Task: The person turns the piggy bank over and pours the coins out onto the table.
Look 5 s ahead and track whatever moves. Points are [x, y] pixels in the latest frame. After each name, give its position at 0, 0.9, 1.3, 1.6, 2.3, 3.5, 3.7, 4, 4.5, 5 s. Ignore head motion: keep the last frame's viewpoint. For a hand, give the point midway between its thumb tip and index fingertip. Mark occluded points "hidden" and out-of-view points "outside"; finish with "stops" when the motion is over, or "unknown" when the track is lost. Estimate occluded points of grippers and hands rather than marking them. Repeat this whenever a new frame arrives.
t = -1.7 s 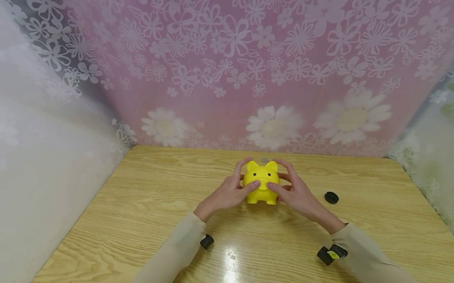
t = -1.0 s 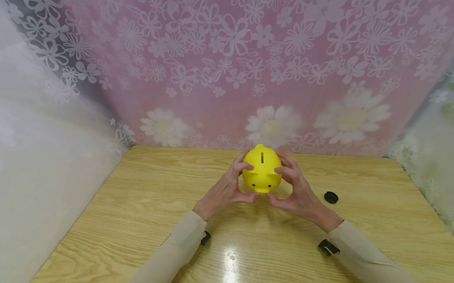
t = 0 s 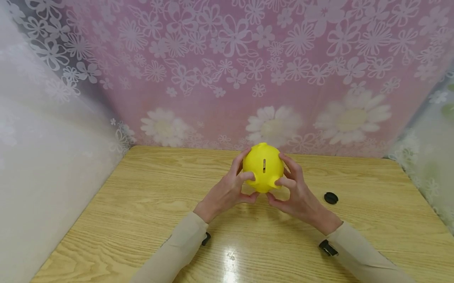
yellow piggy bank: [263, 167] [261, 184] [261, 189] [260, 185] [261, 171] [260, 167] [260, 168] [259, 173] [261, 177] [260, 182]
left hand: [260, 184] [261, 166] [260, 168] [260, 169] [261, 180] [257, 181] [257, 181] [258, 182] [259, 166] [258, 165]
right hand: [276, 188] [274, 167] [274, 170] [273, 171] [275, 181] [273, 181] [274, 182] [274, 182] [276, 169] [274, 168]

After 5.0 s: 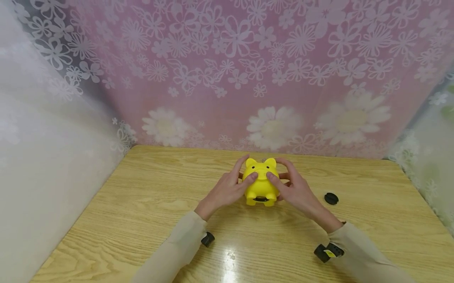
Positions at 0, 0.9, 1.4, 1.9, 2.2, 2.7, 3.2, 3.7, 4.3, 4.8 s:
yellow piggy bank: [261, 182] [260, 189] [263, 164] [261, 166] [263, 168] [262, 170] [262, 177] [262, 187] [261, 188] [265, 163]
left hand: [259, 164] [259, 170] [263, 176] [261, 179] [261, 176] [260, 171] [260, 164] [261, 167] [259, 169] [265, 172]
right hand: [274, 167] [273, 173] [278, 177] [277, 180] [276, 177] [278, 172] [276, 166] [275, 169] [275, 173] [279, 171]

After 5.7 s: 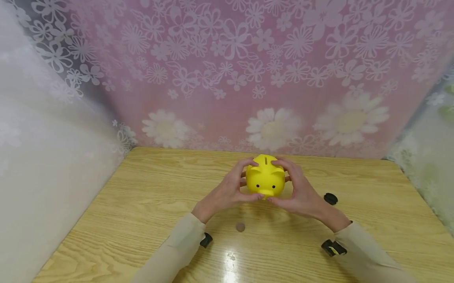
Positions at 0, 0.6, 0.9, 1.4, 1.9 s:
yellow piggy bank: [265, 176] [282, 183] [302, 178] [332, 169] [347, 168]
left hand: [265, 181] [260, 185] [240, 190] [221, 188] [213, 189]
right hand: [275, 181] [286, 185] [306, 179] [335, 169] [350, 166]

